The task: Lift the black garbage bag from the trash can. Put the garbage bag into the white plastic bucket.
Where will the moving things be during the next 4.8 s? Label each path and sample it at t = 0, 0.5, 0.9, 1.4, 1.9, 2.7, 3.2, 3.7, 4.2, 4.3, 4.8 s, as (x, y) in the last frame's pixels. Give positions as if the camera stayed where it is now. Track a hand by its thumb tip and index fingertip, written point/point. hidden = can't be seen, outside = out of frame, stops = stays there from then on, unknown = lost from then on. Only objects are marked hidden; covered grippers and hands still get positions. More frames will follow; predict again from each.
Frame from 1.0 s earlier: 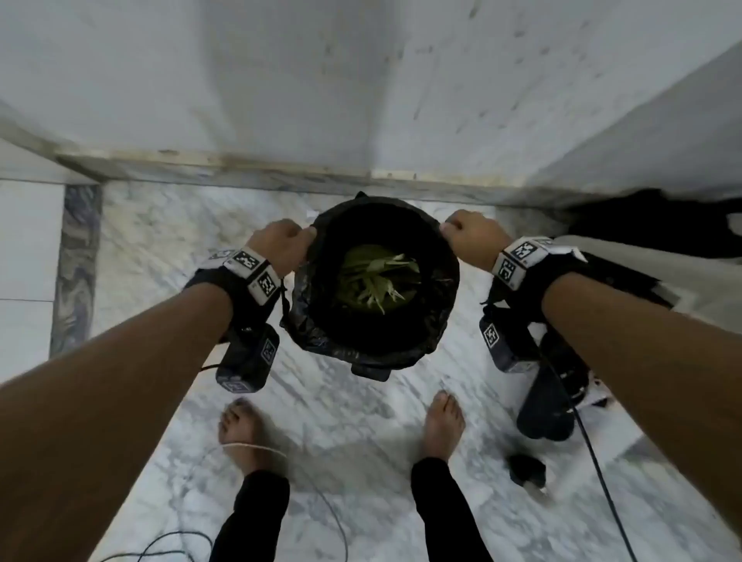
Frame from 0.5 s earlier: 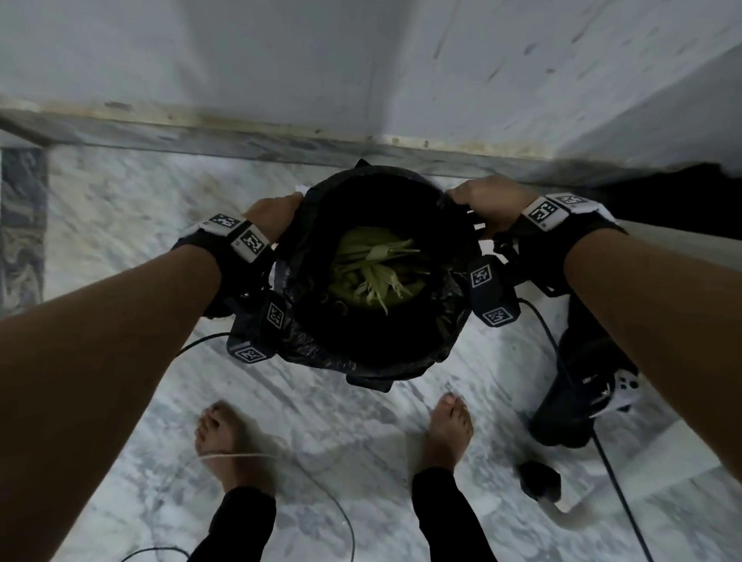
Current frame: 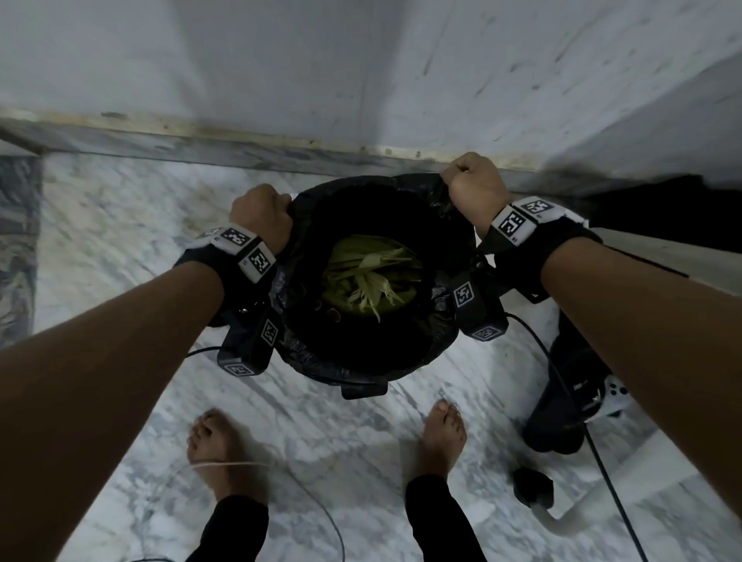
black garbage bag: (371, 278) (367, 270) (366, 265) (372, 291) (372, 288) (369, 291) (372, 289) (373, 292) (366, 320) (365, 325) (376, 333)
left hand: (287, 194)/(276, 216) (319, 189)/(305, 187) (293, 191)/(294, 176) (276, 228)/(230, 201) (307, 368)/(318, 359) (279, 333)/(276, 359) (255, 278)/(254, 284) (204, 234)/(223, 242) (327, 308)/(341, 281) (338, 309)/(346, 281) (352, 319)/(340, 297)
right hand: (441, 165)/(446, 183) (391, 167)/(400, 170) (417, 183)/(422, 173) (487, 247)/(503, 230) (435, 358)/(435, 352) (473, 314)/(473, 326) (463, 269)/(474, 285) (546, 226)/(554, 231) (366, 323)/(388, 295) (361, 327)/(379, 297) (359, 270)/(381, 251)

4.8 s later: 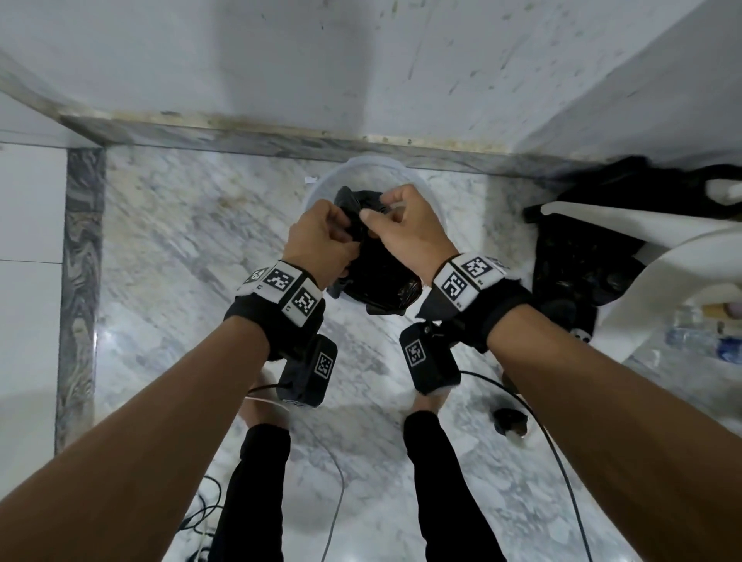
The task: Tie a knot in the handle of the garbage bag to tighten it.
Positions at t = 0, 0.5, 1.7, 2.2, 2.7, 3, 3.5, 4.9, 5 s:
black garbage bag: (373, 255) (368, 234) (373, 237) (370, 243) (368, 247) stops
left hand: (357, 246)/(350, 228) (300, 199)/(309, 201) (289, 231)/(291, 227) (291, 192)/(292, 201) (300, 212)/(315, 203) (343, 207)/(355, 188) (375, 203)/(382, 190) (309, 241)/(306, 243) (308, 240)/(306, 241)
right hand: (362, 211)/(377, 202) (424, 215)/(412, 212) (463, 240)/(452, 225) (427, 222)/(447, 238) (428, 205)/(404, 191) (399, 209)/(399, 195) (375, 217)/(366, 190) (451, 239)/(450, 243) (448, 240)/(449, 243)

